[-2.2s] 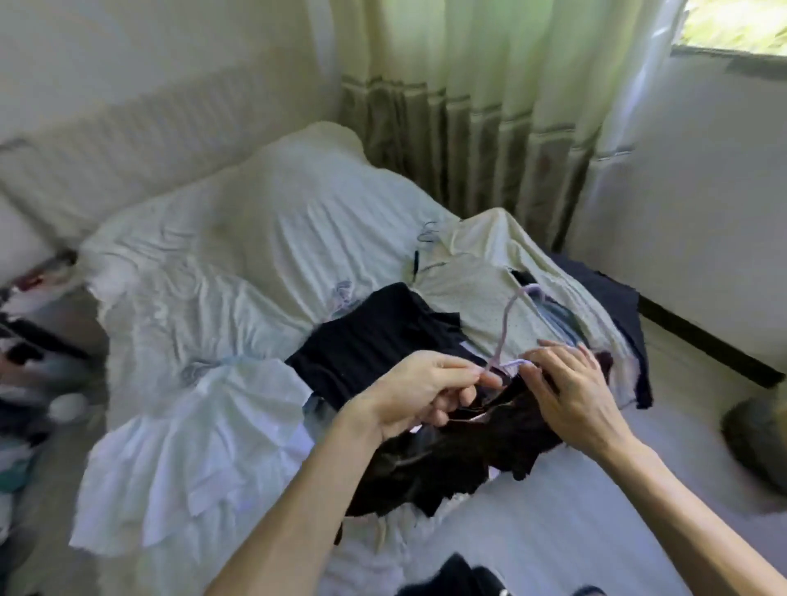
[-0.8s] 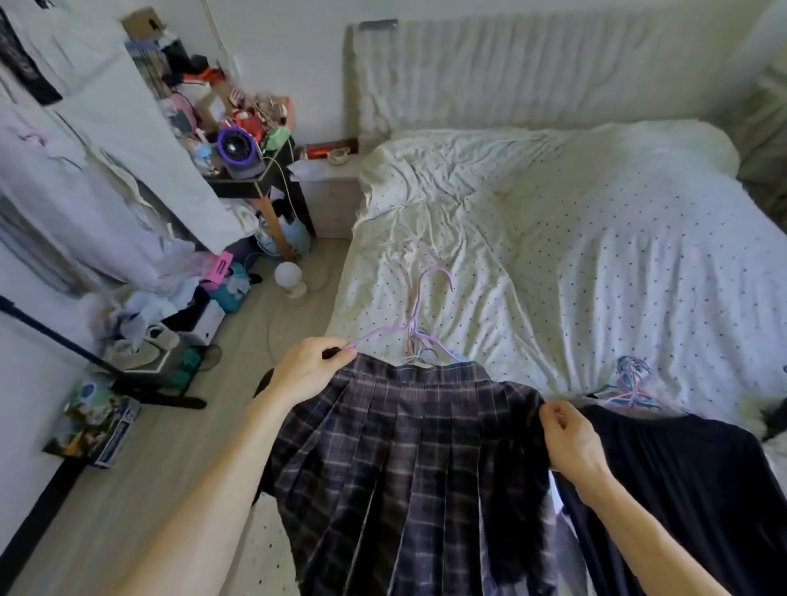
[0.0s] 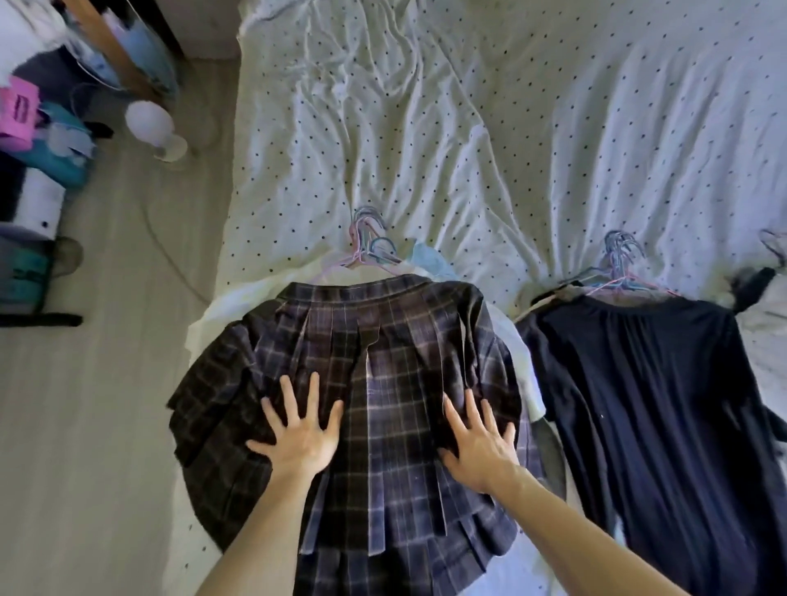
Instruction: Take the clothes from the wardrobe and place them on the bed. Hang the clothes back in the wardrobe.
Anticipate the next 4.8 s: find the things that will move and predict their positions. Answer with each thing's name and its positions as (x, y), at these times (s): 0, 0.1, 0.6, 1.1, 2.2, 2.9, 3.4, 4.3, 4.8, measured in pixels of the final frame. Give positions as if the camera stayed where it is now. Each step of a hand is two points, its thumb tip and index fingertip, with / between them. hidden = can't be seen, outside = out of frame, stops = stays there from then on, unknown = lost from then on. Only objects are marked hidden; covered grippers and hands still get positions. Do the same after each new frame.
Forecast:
dark plaid pleated skirt on hanger: (363, 406) (363, 406) (433, 520) outside hidden hidden hidden hidden hidden
cream polka-dot pants on blue hanger: (766, 350) (766, 350) (766, 350) (766, 350) (772, 387) outside outside outside outside
left hand: (338, 403)/(310, 375) (337, 421)/(309, 392) (469, 536)/(439, 527) outside outside/(786, 329) outside outside unknown
right hand: (441, 449)/(447, 393) (452, 453)/(452, 399) (671, 587)/(637, 560) outside outside outside outside unknown

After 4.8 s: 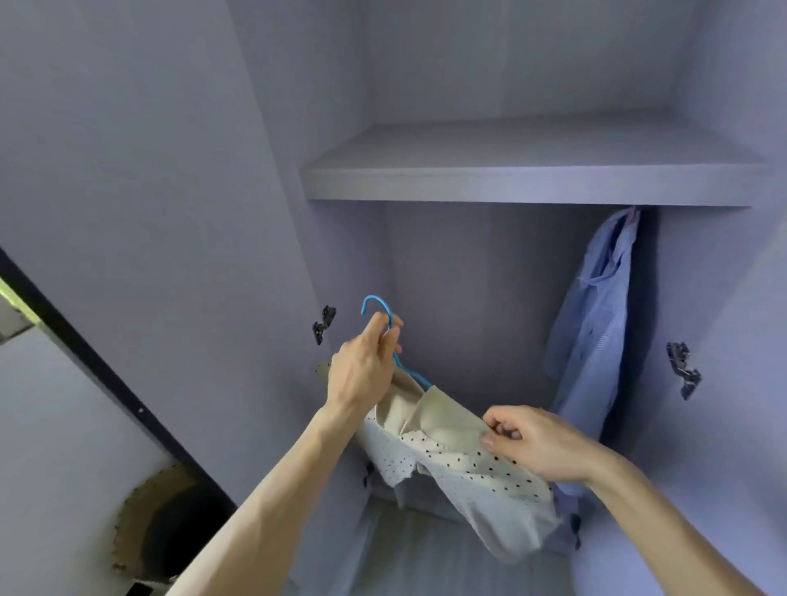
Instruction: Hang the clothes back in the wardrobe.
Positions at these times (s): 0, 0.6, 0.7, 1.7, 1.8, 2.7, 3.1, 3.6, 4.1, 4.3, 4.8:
cream polka-dot pants on blue hanger: (449, 461) (420, 460) (417, 460) (419, 438) (431, 427) (444, 423) (372, 539) outside outside hidden hidden
blue striped shirt on pink hanger: (596, 332) (596, 332) (596, 332) (596, 332) (596, 332) (568, 328) (498, 372) outside outside outside outside
left hand: (388, 324)/(396, 329) (372, 334)/(376, 351) (373, 336)/(374, 353) (412, 361)/(416, 357) (420, 355)/(424, 353) (428, 363)/(430, 350) (344, 459)/(339, 441) outside unknown
right hand: (481, 435)/(493, 445) (440, 415)/(440, 427) (456, 410)/(458, 420) (485, 378)/(485, 373) (541, 324)/(557, 319) (560, 286)/(559, 277) (433, 429)/(436, 423) outside outside outside unknown

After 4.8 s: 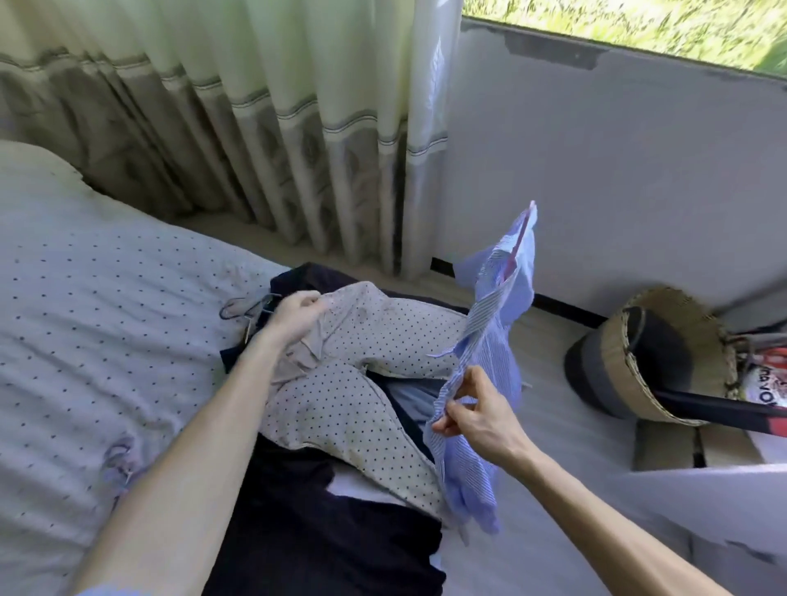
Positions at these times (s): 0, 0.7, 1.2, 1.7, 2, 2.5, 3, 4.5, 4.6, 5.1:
cream polka-dot pants on blue hanger: (357, 369) (362, 387) (362, 387) (362, 387) (362, 387) (362, 387) (362, 387) (362, 387) (362, 387) (343, 340)
blue striped shirt on pink hanger: (489, 356) (563, 497) outside outside outside outside outside (229, 561) stops
left hand: (327, 300)/(321, 294) (521, 414)/(540, 397) (584, 463)/(551, 442) outside/(769, 455) outside outside outside (257, 480)/(226, 465) (270, 474)/(237, 461) (272, 500)/(246, 492)
right hand: (456, 404)/(453, 392) (612, 375)/(635, 306) (739, 463)/(737, 471) outside outside outside (87, 587)/(87, 561) (249, 396)/(246, 378) (241, 390)/(245, 381) (300, 344)/(297, 342)

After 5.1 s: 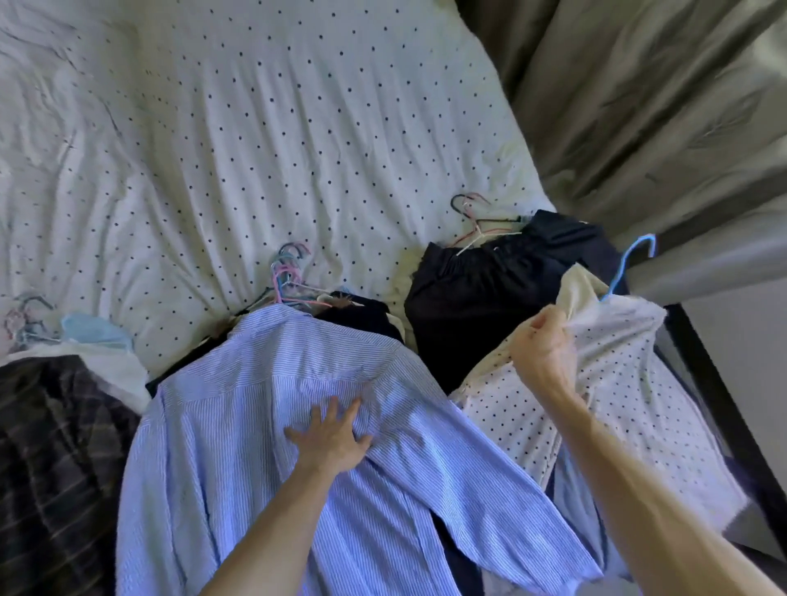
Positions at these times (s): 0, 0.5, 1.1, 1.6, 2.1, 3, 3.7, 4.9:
cream polka-dot pants on blue hanger: (603, 393) outside hidden hidden hidden hidden hidden hidden
left hand: (373, 431)/(356, 394) (570, 505)/(562, 455) unknown
right hand: (536, 336)/(534, 329) outside unknown

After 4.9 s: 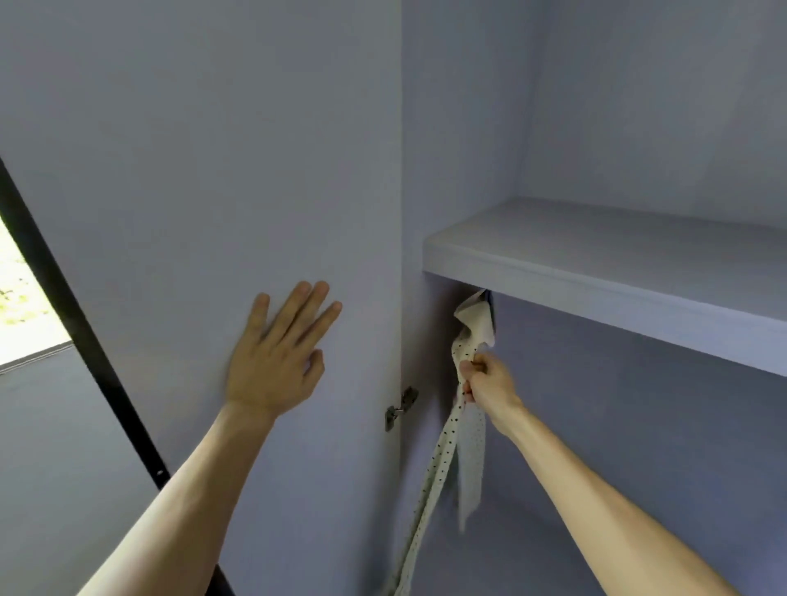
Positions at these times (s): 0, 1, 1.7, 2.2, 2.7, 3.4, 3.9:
cream polka-dot pants on blue hanger: (465, 412) (453, 398) (443, 402) stops
left hand: (314, 343)/(333, 296) (316, 340)/(331, 297) outside unknown
right hand: (465, 365)/(464, 367) (417, 360)/(426, 354) outside outside unknown

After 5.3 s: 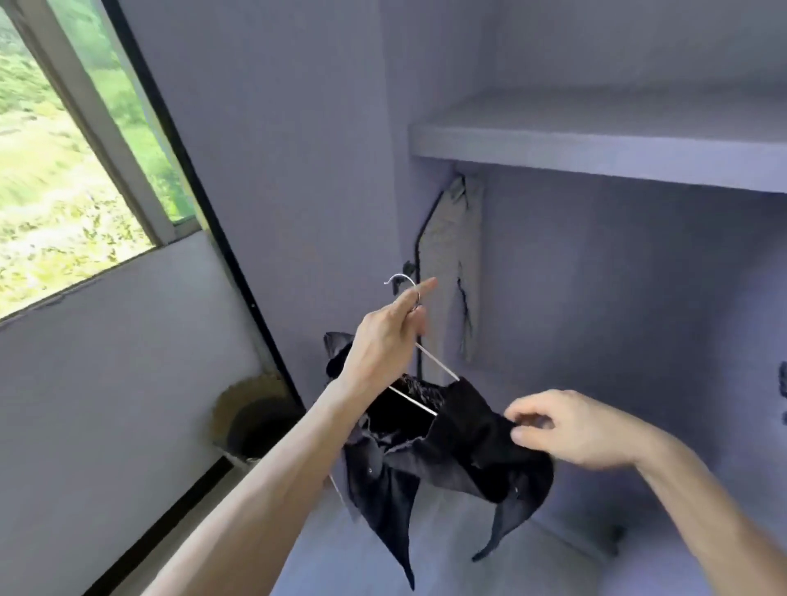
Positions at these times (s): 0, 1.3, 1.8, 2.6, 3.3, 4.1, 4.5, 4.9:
dark navy trousers on white hanger: (437, 449) (481, 275) (484, 269) (461, 258) (433, 285) hidden hidden hidden
left hand: (415, 308)/(433, 289) (352, 212)/(360, 175) (355, 213)/(361, 176) (353, 215)/(359, 177) (302, 451)/(297, 437) outside outside outside
right hand: (513, 433)/(509, 441) (464, 240)/(473, 239) (474, 221)/(478, 219) (447, 228)/(458, 221) (375, 396)/(361, 385) outside outside outside

